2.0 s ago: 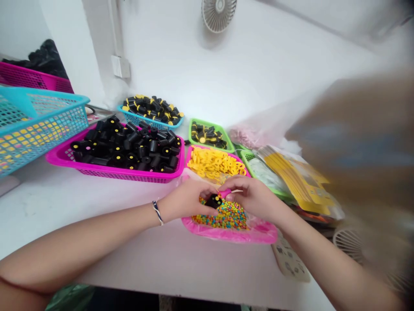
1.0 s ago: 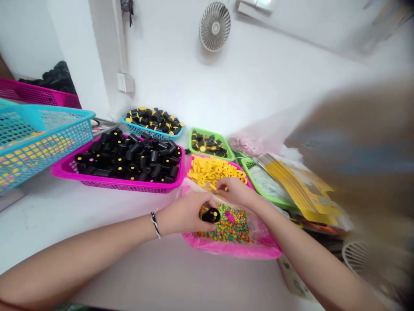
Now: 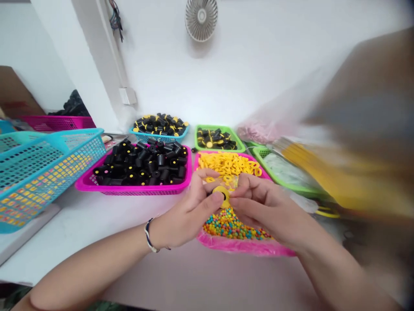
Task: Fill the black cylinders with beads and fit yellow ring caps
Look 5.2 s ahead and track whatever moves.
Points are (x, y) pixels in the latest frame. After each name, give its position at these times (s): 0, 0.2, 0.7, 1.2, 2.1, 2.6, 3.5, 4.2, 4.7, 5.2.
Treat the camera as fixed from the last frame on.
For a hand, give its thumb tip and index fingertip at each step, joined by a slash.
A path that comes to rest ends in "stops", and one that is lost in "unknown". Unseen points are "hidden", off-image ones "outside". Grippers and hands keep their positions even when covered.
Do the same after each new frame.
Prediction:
black cylinder with yellow pin: (217, 199) (212, 205) (211, 219) (211, 217) (217, 217) (218, 220) (213, 204) (215, 116) hidden hidden
yellow ring cap: (221, 196) (212, 193) (211, 204) (213, 201) (214, 205) (216, 207) (221, 205) hidden hidden hidden
left hand: (221, 195)/(220, 181) (211, 184)/(214, 182) (209, 184)/(223, 220) (203, 178)/(219, 226) (213, 184)/(227, 207) (215, 185)/(230, 210) (221, 213)/(226, 202) (115, 141)/(117, 137) (97, 135)/(103, 135) (137, 152)/(137, 147)
right hand: (230, 197)/(237, 201) (219, 216)/(216, 187) (223, 227)/(209, 195) (223, 224)/(212, 195) (222, 227)/(216, 200) (230, 223)/(216, 200) (217, 204)/(203, 196) (216, 114)/(225, 98) (154, 150)/(153, 143) unknown

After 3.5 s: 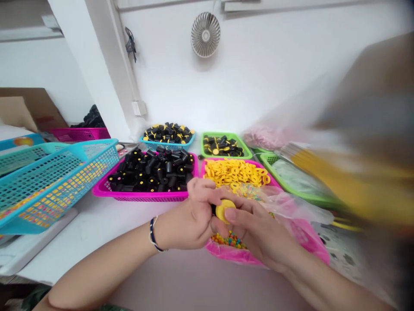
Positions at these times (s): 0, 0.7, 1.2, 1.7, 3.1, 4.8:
black cylinder with yellow pin: (219, 211) (220, 125) hidden hidden hidden hidden
black cylinder with pink pin: hidden hidden hidden hidden (229, 180) (226, 215)
black cylinder with yellow pin: hidden hidden hidden hidden (249, 175) (236, 214)
black cylinder with yellow pin: hidden hidden hidden hidden (271, 175) (225, 193)
left hand: (226, 220)/(231, 209) (128, 150)/(130, 146) (113, 145)/(118, 145) (147, 159)/(147, 155) (261, 185)/(244, 170) (242, 225)/(239, 214)
right hand: (223, 211)/(209, 203) (220, 123)/(229, 107) (163, 157)/(161, 151) unknown

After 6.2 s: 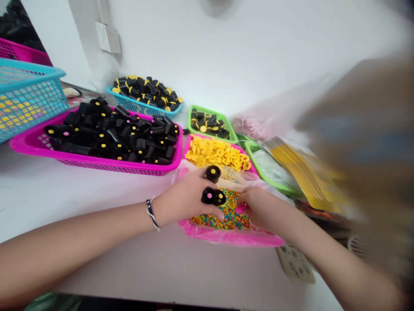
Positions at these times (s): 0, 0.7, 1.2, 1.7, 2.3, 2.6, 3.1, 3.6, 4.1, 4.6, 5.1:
small pink scoop: (241, 209) (234, 201) (219, 184) (223, 184) (221, 212) (235, 192) (229, 187) (235, 214) stops
black cylinder with pink pin: (208, 196) (210, 195) (211, 193) (210, 192) (209, 191) (210, 192) (209, 192) (210, 192) (203, 180) (202, 178) (208, 192)
black cylinder with yellow pin: (219, 198) (220, 196) (220, 196) (219, 195) (219, 193) (219, 194) (218, 194) (225, 198) (220, 185) (222, 181) (227, 193)
black cylinder with yellow pin: (212, 174) (212, 173) (211, 173) (211, 172) (211, 171) (211, 171) (211, 171) (216, 176) (213, 161) (215, 154) (220, 162)
yellow ring cap: hidden hidden hidden hidden hidden hidden hidden hidden (233, 154) (228, 178) (231, 195)
left hand: (227, 220)/(214, 201) (228, 220)/(212, 205) (228, 218)/(226, 194) (229, 215)/(221, 198) (227, 203)/(210, 203) (226, 204)/(210, 203) (225, 203)/(211, 204) (237, 213)/(212, 206) (231, 199)/(223, 190) (239, 204)/(230, 195) (245, 221)/(236, 204)
right hand: (245, 210)/(241, 217) (236, 206)/(230, 200) (227, 182)/(212, 182) (232, 182)/(217, 182) (225, 214)/(221, 215) (236, 196)/(230, 191) (235, 188)/(224, 184) (234, 172)/(230, 175) (234, 160)/(226, 150) (248, 194)/(234, 178) (226, 211)/(227, 189)

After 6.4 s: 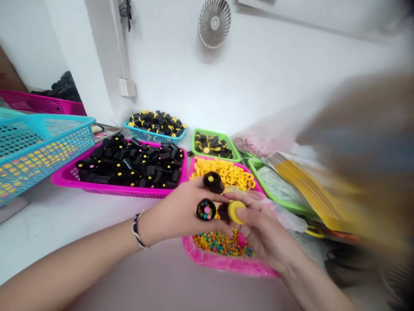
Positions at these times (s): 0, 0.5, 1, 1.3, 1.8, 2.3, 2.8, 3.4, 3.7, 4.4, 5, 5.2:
black cylinder with pink pin: (206, 210) (206, 209) (207, 208) (207, 211) (209, 214) (216, 225) (243, 204) (251, 225) (240, 224) (245, 236) (240, 223) (240, 228)
black cylinder with yellow pin: (213, 182) (210, 193) (210, 192) (211, 192) (215, 196) (217, 198) (220, 200) (214, 220) (214, 221) (217, 228) (212, 220) (214, 225)
yellow ring cap: hidden hidden (231, 185) (210, 211) (208, 212) (216, 212) (241, 188) (250, 208) (240, 211) (242, 218) (242, 208) (243, 218)
left hand: (234, 233)/(235, 208) (224, 221)/(220, 219) (227, 217)/(220, 220) (232, 226)/(222, 222) (227, 231)/(219, 226) unknown
right hand: (232, 215)/(224, 199) (225, 163)/(225, 164) (231, 191)/(229, 190) (236, 220)/(213, 210) (233, 227)/(209, 212) (227, 239)/(219, 217) (242, 221)/(243, 185) (252, 232)/(250, 208) (246, 237)/(245, 214) (248, 241)/(248, 218) (241, 230)/(244, 202) (240, 235)/(239, 214)

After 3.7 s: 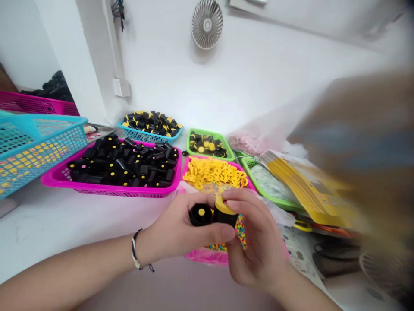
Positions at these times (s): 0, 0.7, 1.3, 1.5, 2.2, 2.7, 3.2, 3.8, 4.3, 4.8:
small pink scoop: (232, 234) (232, 234) (232, 234) (232, 234) (232, 234) hidden hidden (234, 231) (224, 228) (216, 230)
black cylinder with pink pin: (225, 218) (229, 229) (225, 216) (226, 222) (222, 137) hidden hidden hidden hidden hidden
black cylinder with yellow pin: (201, 215) (203, 222) (199, 215) (201, 219) (208, 228) (214, 237) (210, 224) (205, 210) (207, 212) (210, 206)
left hand: (237, 235)/(228, 225) (239, 236)/(230, 236) (232, 229)/(226, 221) (233, 238)/(226, 225) (234, 250)/(228, 232) (234, 260)/(230, 248) unknown
right hand: (231, 230)/(228, 207) (233, 233)/(231, 210) (228, 224)/(228, 196) (227, 229)/(224, 207) (226, 149)/(229, 130) (216, 188)/(216, 190) (86, 106)/(91, 98) (230, 238)/(231, 240) (226, 230)/(217, 233) (219, 234)/(215, 226)

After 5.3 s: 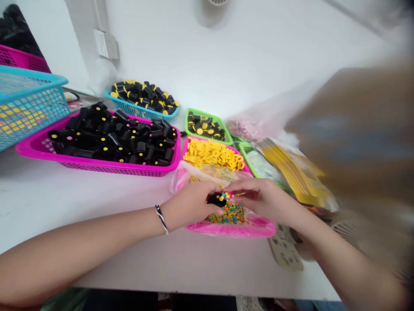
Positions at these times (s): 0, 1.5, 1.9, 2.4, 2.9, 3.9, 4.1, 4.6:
small pink scoop: (228, 196) (234, 203) (234, 203) (234, 203) (234, 203) hidden hidden hidden
black cylinder with yellow pin: (217, 200) (217, 200) (215, 197) (216, 199) (216, 204) (216, 187) (213, 190) (224, 196)
yellow ring cap: hidden hidden hidden hidden (200, 166) (220, 176) (214, 179) (227, 182)
left hand: (224, 213)/(223, 202) (224, 214)/(223, 198) (229, 209)/(222, 196) (225, 209)/(220, 193) (225, 219)/(220, 201) (222, 165)/(216, 163) (216, 166)/(214, 167) (226, 170)/(222, 162)
right hand: (232, 199)/(223, 193) (217, 165)/(215, 169) (225, 199)/(217, 200) (207, 169)/(204, 172) (197, 171)/(195, 169) (225, 197)/(224, 180) (216, 196)/(214, 176) (229, 200)/(225, 174)

